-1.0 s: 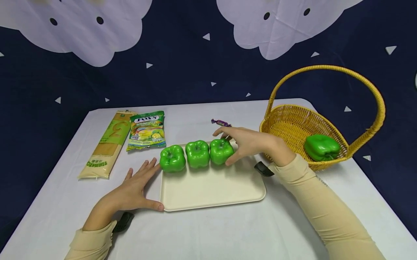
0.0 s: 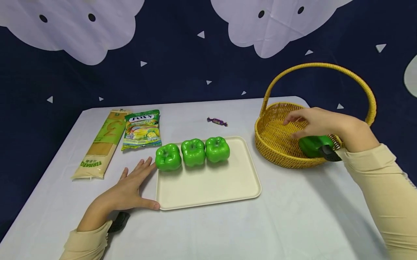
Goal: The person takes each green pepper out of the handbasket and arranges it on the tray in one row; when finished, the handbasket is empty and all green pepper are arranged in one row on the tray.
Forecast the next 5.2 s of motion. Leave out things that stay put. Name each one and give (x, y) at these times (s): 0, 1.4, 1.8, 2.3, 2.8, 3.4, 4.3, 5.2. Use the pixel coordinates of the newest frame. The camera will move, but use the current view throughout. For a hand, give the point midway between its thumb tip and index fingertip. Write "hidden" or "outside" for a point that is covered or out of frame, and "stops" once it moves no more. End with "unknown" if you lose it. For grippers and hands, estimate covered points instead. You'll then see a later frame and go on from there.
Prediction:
green bell pepper: (315, 145) (309, 145) (301, 145) (300, 145) (299, 145) (293, 138) (273, 127) (254, 128)
right hand: (287, 132) (305, 140) (299, 137) (304, 136) (304, 144) (296, 139) (275, 129) (257, 130)

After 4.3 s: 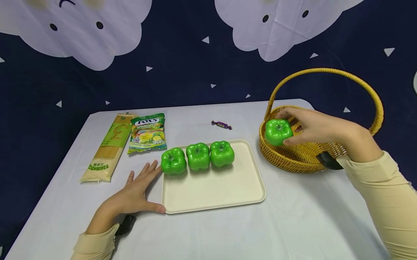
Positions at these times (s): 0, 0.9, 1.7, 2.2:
green bell pepper: (278, 132) (259, 133) (246, 144) hidden
right hand: (279, 133) (262, 134) (249, 144) unknown

